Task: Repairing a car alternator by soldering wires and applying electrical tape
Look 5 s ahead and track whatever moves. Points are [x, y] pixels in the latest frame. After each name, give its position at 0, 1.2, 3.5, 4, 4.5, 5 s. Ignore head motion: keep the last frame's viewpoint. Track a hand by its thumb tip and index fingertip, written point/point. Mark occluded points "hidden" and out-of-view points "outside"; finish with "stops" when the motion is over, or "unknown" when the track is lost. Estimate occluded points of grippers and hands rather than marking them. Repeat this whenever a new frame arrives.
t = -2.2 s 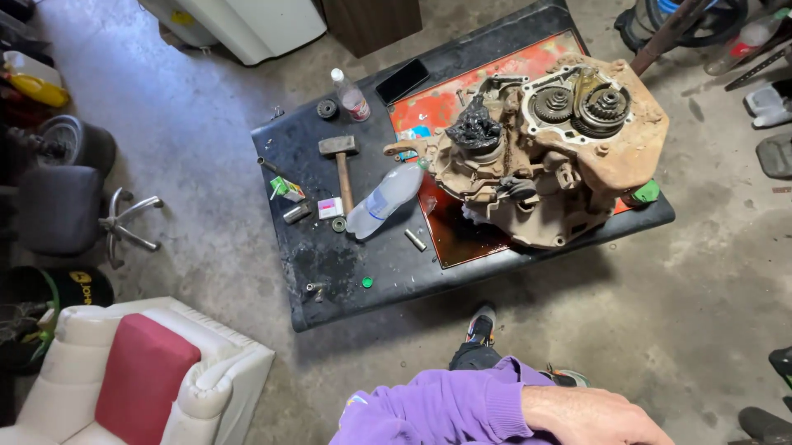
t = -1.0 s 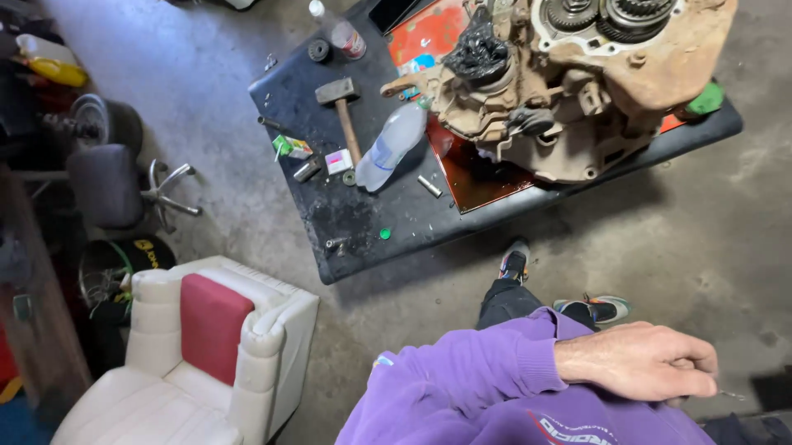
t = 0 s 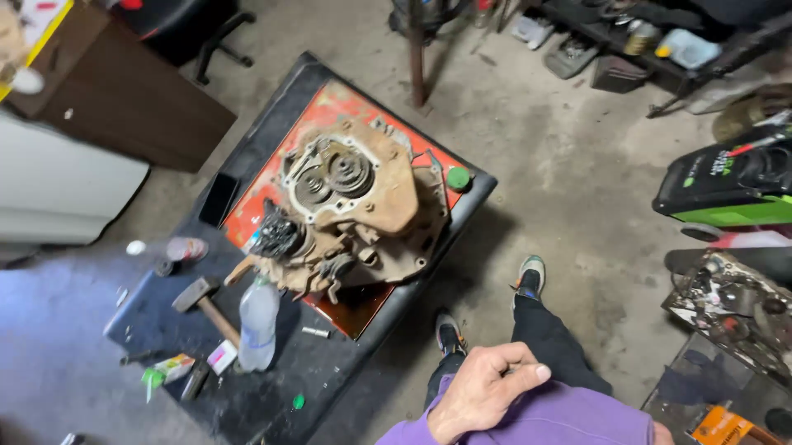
left hand: [547, 371]/[532, 388] [788, 118]/[757, 131] outside outside outside outside

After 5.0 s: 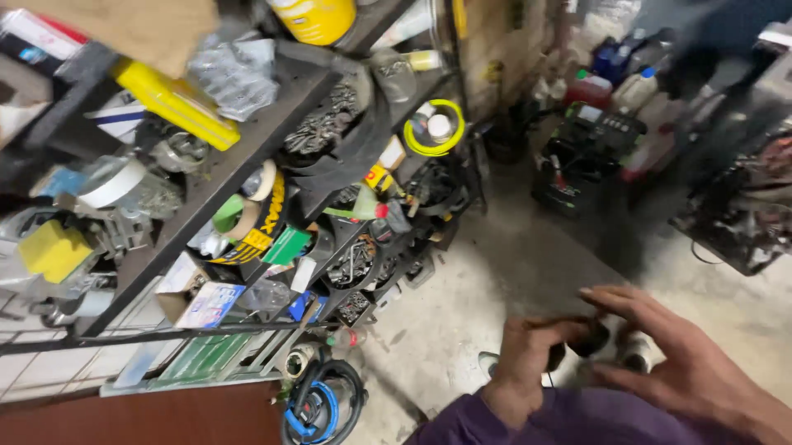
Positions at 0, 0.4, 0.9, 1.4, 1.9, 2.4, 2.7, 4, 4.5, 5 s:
black electrical tape roll: [589, 337] outside hidden hidden hidden hidden hidden outside outside hidden
left hand: [583, 325]/[591, 321] outside outside unknown
right hand: [597, 366]/[586, 291] outside unknown

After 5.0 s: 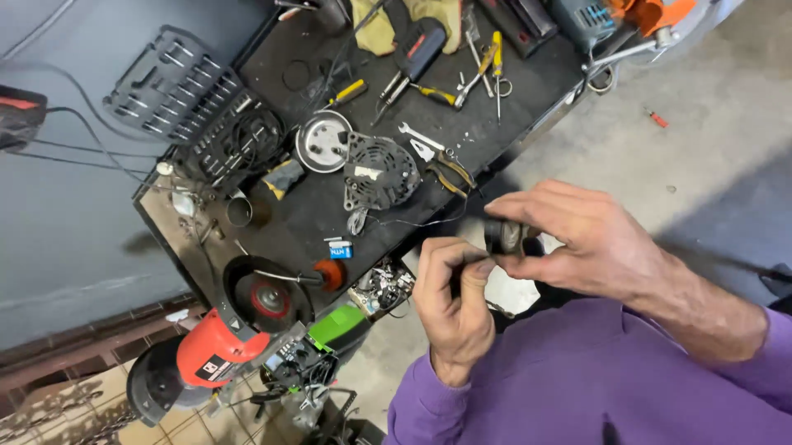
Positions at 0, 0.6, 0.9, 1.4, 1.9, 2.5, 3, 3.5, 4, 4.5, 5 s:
black electrical tape roll: [504, 236] [464, 238] [446, 280] [466, 324] [509, 330] [514, 370] [524, 369] [515, 359] [520, 363] [528, 370] [525, 372]
short wire with ring terminal: [418, 369] [484, 342] [437, 362] [432, 334] [429, 314] [461, 330] [473, 332] [471, 340] [468, 332] [474, 332] [475, 337]
left hand: [477, 259]/[480, 262] [465, 284]/[464, 285] [408, 301]/[410, 302] [391, 318]/[396, 312] [427, 329]/[431, 301] [453, 354]/[449, 324] [451, 355]/[454, 343] [444, 354]/[449, 346] [456, 346]/[444, 318] [449, 360]/[451, 334] [439, 364]/[455, 343]
right hand: [496, 265]/[490, 218] [470, 268]/[457, 204] [461, 286]/[447, 253] [457, 310]/[428, 300] [501, 326]/[467, 307] [517, 358]/[475, 363] [526, 352]/[485, 352] [507, 356]/[490, 349] [513, 353]/[481, 337] [518, 361]/[490, 347] [518, 363]/[492, 353]

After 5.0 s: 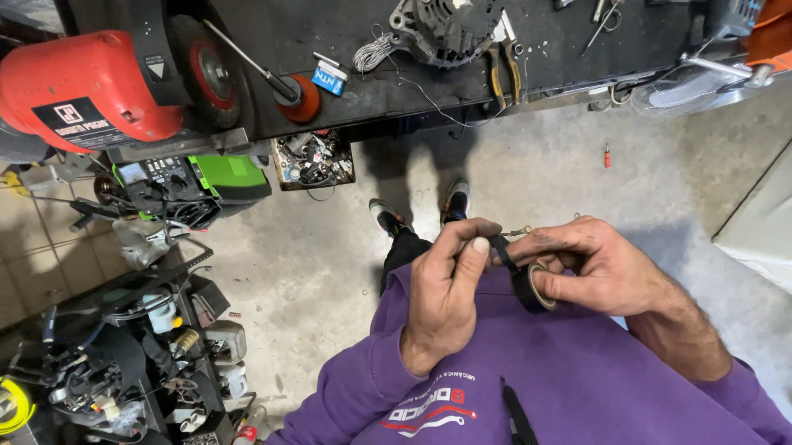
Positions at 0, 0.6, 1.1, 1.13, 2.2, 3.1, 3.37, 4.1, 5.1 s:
black electrical tape roll: [533, 288] [528, 219] [536, 312] [534, 311] [521, 276] [542, 245] [579, 255] [548, 243] [563, 289]
short wire with ring terminal: [512, 234] [524, 268] [514, 246] [515, 244] [548, 255] [557, 299] [538, 292] [541, 282] [525, 260]
left hand: [478, 242]/[494, 229] [493, 267]/[502, 263] [486, 255]/[493, 246] [485, 255]/[493, 246] [498, 263]/[502, 249] [520, 299]/[519, 290] [512, 294]/[508, 289] [510, 287]/[510, 289] [506, 265]/[503, 273]
right hand: [528, 278]/[504, 258] [531, 210]/[513, 195] [523, 307]/[503, 202] [520, 309]/[500, 203] [536, 291]/[509, 252] [531, 240]/[519, 235] [560, 264]/[524, 204] [519, 233]/[507, 199] [539, 308]/[568, 158]

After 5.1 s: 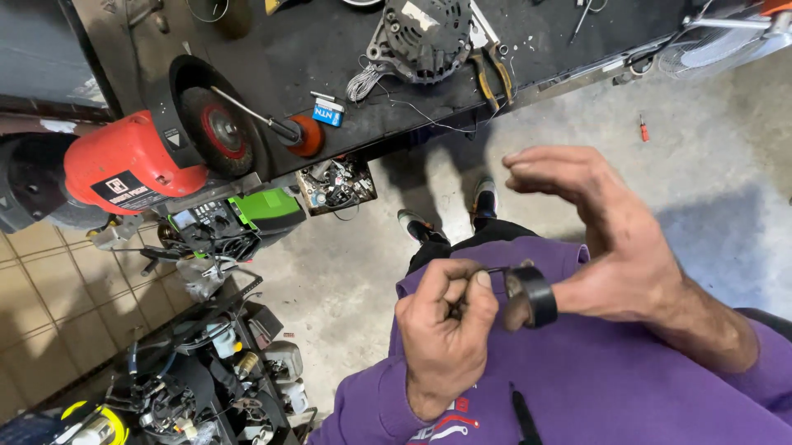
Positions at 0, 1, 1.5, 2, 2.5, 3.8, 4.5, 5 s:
black electrical tape roll: [531, 297] [533, 294] [512, 290] [508, 275] [508, 272] [511, 307] [501, 295] [526, 338]
short wire with ring terminal: [501, 269] [503, 280] [506, 284] [500, 277] [496, 273] [477, 295] [501, 311] [491, 307]
left hand: [482, 276]/[483, 284] [500, 294]/[501, 286] [492, 295]/[492, 292] [480, 289]/[485, 296] [487, 286]/[486, 272] [475, 300]/[463, 293] [483, 310]/[453, 290] [480, 298]/[450, 284]
right hand: [514, 316]/[519, 170] [524, 296]/[530, 192] [497, 273]/[497, 187] [494, 273]/[480, 238] [518, 260]/[492, 251] [497, 348]/[442, 226] [480, 294]/[458, 193] [519, 380]/[442, 214]

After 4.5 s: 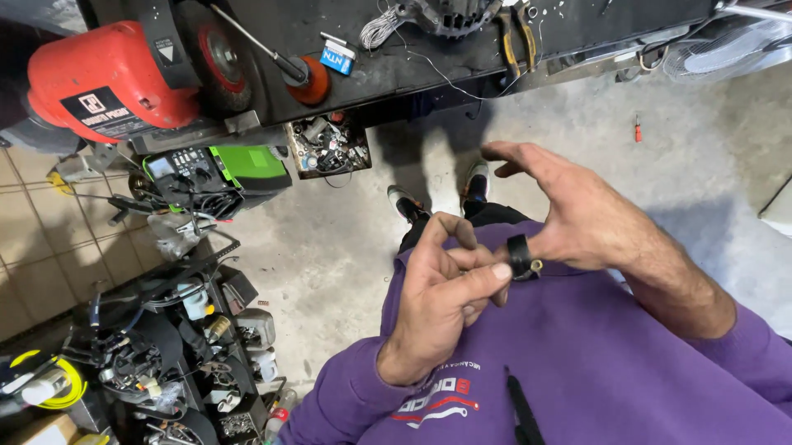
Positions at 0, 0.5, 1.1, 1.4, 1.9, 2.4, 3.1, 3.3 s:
black electrical tape roll: [520, 257] [557, 296] [526, 252] [528, 224] [558, 271] [541, 241] [491, 258] [464, 291]
short wire with ring terminal: [525, 271] [514, 266] [517, 280] [504, 265] [517, 249] [527, 240] hidden hidden
left hand: [506, 268]/[472, 247] [503, 256]/[470, 241] [538, 293]/[528, 274] [517, 267]/[502, 274] [525, 254]/[515, 255] [545, 259]/[513, 265] [478, 270]/[456, 287] [444, 289]/[432, 298]
right hand: [497, 255]/[484, 147] [541, 341]/[477, 159] [500, 260]/[495, 119] [504, 247]/[527, 96] [526, 300]/[513, 151] [568, 235]/[483, 186] [521, 270]/[457, 221] [440, 344]/[427, 280]

